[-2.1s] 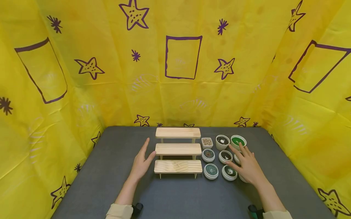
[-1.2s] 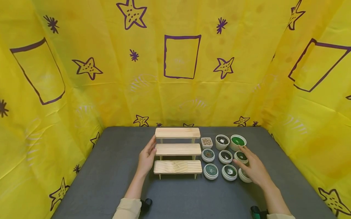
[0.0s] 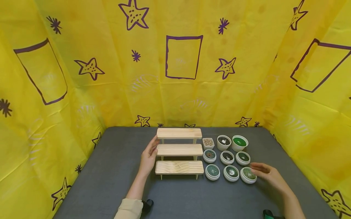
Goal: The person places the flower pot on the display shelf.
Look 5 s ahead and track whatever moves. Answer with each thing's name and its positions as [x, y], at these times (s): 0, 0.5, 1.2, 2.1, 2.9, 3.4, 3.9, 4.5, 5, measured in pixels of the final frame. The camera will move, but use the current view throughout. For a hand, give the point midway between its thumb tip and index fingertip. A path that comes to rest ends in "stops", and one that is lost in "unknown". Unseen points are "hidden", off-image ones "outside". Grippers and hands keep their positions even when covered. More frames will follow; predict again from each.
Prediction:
round white pot with pale green inside: [248, 175] [248, 175] [248, 175] [248, 172] [225, 156] [205, 152] [189, 142] [174, 129] [165, 127]
right hand: [251, 168] [250, 173] [249, 176] [248, 172] [225, 156] [204, 151] [187, 142] [172, 128] [162, 126]

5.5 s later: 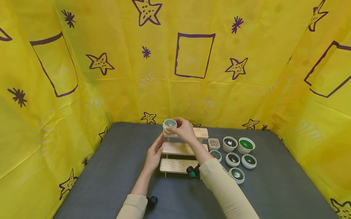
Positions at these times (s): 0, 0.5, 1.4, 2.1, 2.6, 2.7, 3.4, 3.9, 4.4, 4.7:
right hand: [167, 124] [167, 124] [174, 124] [196, 126] [212, 134] [215, 136] [234, 151] [240, 162] [241, 169] [241, 170]

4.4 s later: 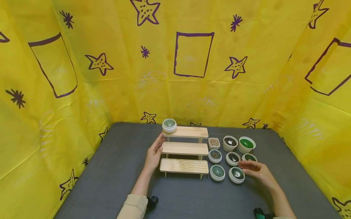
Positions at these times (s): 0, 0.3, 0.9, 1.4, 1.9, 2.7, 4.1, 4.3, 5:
round white pot with glossy dark green inside: [237, 175] [237, 175] [237, 175] [236, 175] [236, 175] [238, 171] [218, 150] [215, 146] [208, 137]
right hand: [241, 168] [241, 170] [239, 174] [238, 176] [237, 176] [239, 172] [218, 151] [215, 148] [207, 138]

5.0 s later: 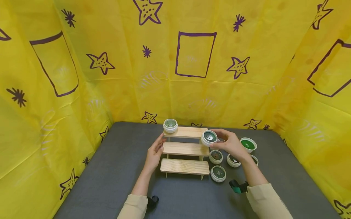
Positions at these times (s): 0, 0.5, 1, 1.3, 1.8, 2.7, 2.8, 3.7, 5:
round white pot with glossy dark green inside: [209, 138] [201, 133] [192, 129] [189, 127] stops
right hand: [208, 139] [199, 134] [192, 130] [187, 128] [185, 127] [185, 127] [185, 127] [192, 126] [216, 139]

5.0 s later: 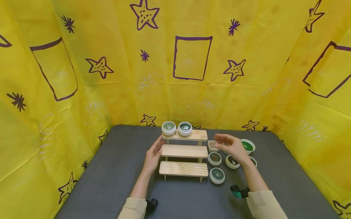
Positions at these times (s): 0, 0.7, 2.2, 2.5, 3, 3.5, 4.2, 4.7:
round white pot with teal inside: [217, 176] [217, 176] [217, 176] [217, 176] [217, 176] [218, 175] [221, 166] [219, 155]
right hand: [214, 141] [217, 158] [217, 176] [217, 176] [216, 177] [217, 175] [220, 167] [218, 154]

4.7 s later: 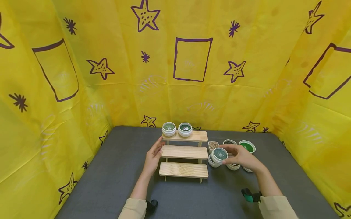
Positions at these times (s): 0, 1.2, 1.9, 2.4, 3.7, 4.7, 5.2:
round white pot with teal inside: [219, 156] [207, 132] [202, 129] stops
right hand: [218, 155] [206, 132] [201, 129] [200, 128] [200, 129] [213, 134] [232, 140]

